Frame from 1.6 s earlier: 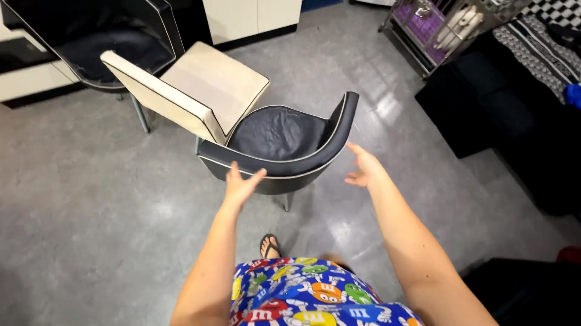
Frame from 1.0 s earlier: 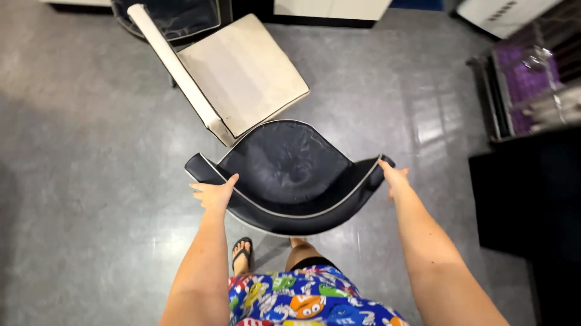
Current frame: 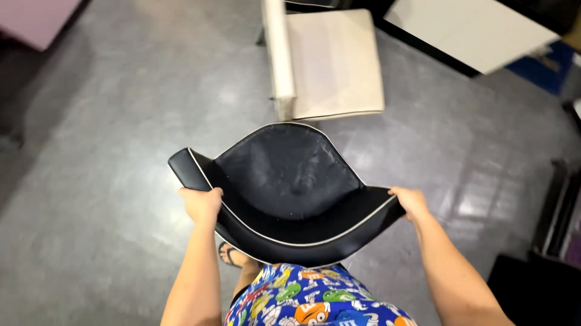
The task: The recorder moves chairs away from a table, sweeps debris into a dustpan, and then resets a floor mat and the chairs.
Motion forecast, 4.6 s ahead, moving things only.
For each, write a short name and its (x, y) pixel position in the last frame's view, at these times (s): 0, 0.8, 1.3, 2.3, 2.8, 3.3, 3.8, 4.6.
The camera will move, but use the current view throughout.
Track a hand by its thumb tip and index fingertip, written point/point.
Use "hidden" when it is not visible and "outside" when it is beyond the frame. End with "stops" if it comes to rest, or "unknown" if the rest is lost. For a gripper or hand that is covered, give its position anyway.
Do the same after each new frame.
black tub chair with white piping: (287, 190) (59, 289) outside outside outside outside outside outside
left hand: (218, 192)/(188, 193) outside outside outside outside outside outside outside
right hand: (390, 191)/(394, 196) (163, 168)/(176, 168) (7, 195)/(24, 189) outside outside outside outside outside

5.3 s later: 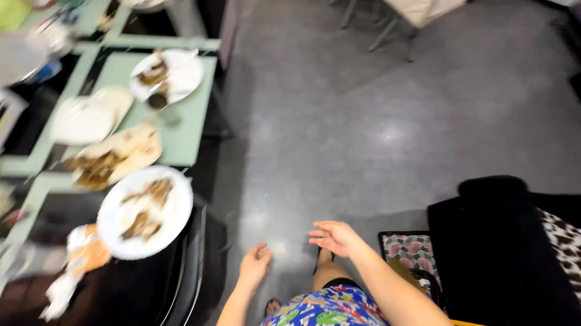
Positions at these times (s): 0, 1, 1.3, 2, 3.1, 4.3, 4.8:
cream chair with dark piping: (419, 11) (419, 11) (419, 11) (419, 11) (416, 8) (415, 31) (378, 41)
left hand: (270, 253)/(265, 244) (389, 51)/(380, 51) (403, 13)/(393, 13) outside outside (408, 9)/(405, 17) (399, 40)/(400, 49)
right hand: (321, 226)/(314, 226) (457, 75)/(449, 78) (460, 35)/(453, 39) outside (450, 11)/(446, 16) (475, 6)/(476, 12) outside/(433, 2)

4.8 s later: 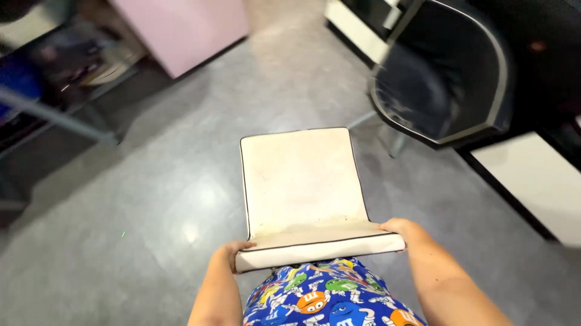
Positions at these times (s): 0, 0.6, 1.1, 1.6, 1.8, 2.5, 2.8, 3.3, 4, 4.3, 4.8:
cream chair with dark piping: (309, 197) (159, 204) (77, 208) outside outside outside outside outside outside outside hidden
left hand: (253, 241)/(250, 249) (136, 279)/(140, 285) (74, 284)/(82, 288) outside outside outside outside outside outside (12, 204)/(26, 197) (164, 207)/(173, 196)
right hand: (377, 227)/(381, 234) (239, 186)/(246, 191) (158, 171)/(169, 174) (93, 178)/(104, 183) (75, 174)/(85, 179) (40, 140)/(50, 147) (24, 128)/(34, 140) (2, 112)/(11, 118) (34, 152)/(42, 159) (91, 207)/(91, 208) (221, 272)/(221, 265)

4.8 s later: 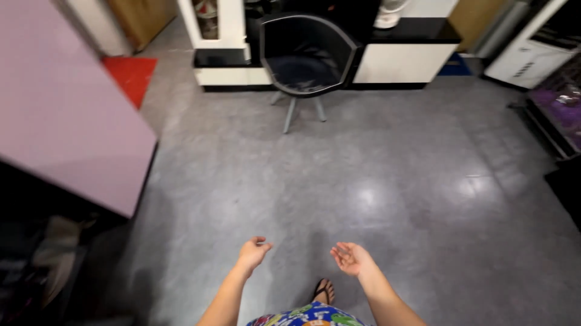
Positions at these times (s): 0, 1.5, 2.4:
left hand: (271, 245)/(264, 239) (364, 60)/(349, 66) (346, 57)/(332, 52)
right hand: (344, 244)/(337, 244) (406, 64)/(401, 67) (372, 44)/(369, 48)

